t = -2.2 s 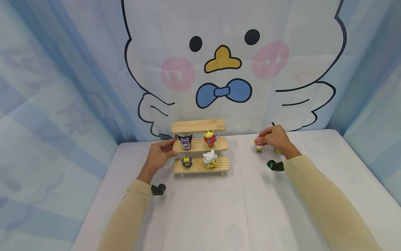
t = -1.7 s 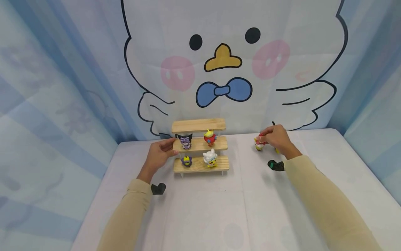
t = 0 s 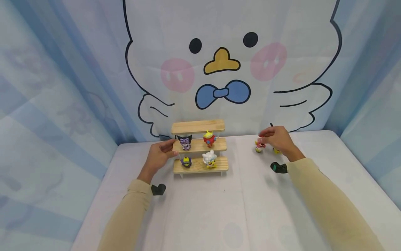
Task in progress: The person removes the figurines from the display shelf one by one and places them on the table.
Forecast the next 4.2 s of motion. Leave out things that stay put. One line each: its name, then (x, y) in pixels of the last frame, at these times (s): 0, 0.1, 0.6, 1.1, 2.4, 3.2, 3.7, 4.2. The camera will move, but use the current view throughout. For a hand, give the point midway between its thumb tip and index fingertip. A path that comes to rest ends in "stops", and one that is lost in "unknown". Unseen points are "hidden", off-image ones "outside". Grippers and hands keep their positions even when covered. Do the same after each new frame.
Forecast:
right hand: (259, 137) (260, 134) (252, 132) (244, 136) (217, 139) (209, 138) (212, 137) (216, 136)

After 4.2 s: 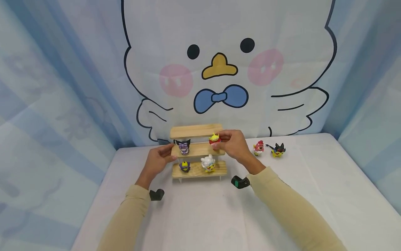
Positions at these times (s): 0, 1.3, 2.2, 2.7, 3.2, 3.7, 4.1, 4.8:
yellow figurine in red outfit: (215, 142) (226, 142) (234, 144) (240, 145) (244, 145) (250, 147) (255, 149) (260, 149)
right hand: (215, 140) (227, 142) (235, 143) (241, 144) (246, 144) (252, 146) (255, 147) (260, 149)

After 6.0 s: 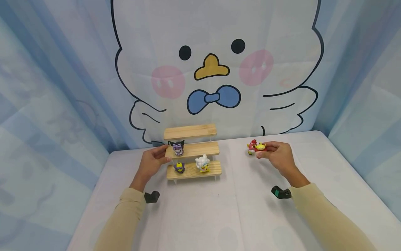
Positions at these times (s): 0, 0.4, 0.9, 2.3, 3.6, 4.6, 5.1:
yellow figurine in red outfit: (261, 149) (262, 149) (265, 150) (271, 150) (275, 153) (277, 155) (276, 157)
right hand: (261, 148) (263, 148) (266, 149) (272, 150) (275, 153) (277, 155) (277, 156)

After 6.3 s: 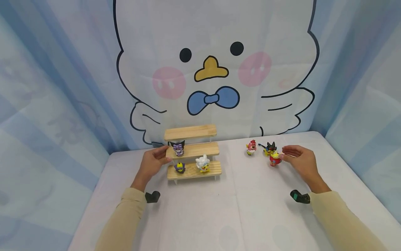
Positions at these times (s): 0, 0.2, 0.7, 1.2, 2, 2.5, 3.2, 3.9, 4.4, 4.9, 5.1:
black and purple Kuromi figurine: (178, 148) (178, 148) (178, 148) (178, 148) (178, 148) (178, 148) (178, 148) (178, 148) (181, 148) (187, 145) (189, 145)
right hand: (282, 150) (286, 144) (266, 143) (244, 145) (213, 143) (198, 143) (183, 143) (178, 145) (180, 143) (186, 141) (189, 140)

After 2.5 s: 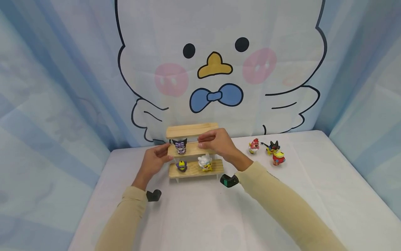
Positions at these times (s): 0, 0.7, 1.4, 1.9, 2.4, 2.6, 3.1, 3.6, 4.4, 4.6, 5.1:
black and purple Kuromi figurine: (180, 146) (180, 146) (180, 147) (183, 146) (189, 144) (191, 143) (198, 142) (207, 141) (231, 142) (235, 143) (246, 147)
right hand: (200, 141) (185, 141) (180, 143) (182, 141) (189, 139) (191, 138) (199, 137) (208, 137) (233, 138) (237, 139) (248, 142)

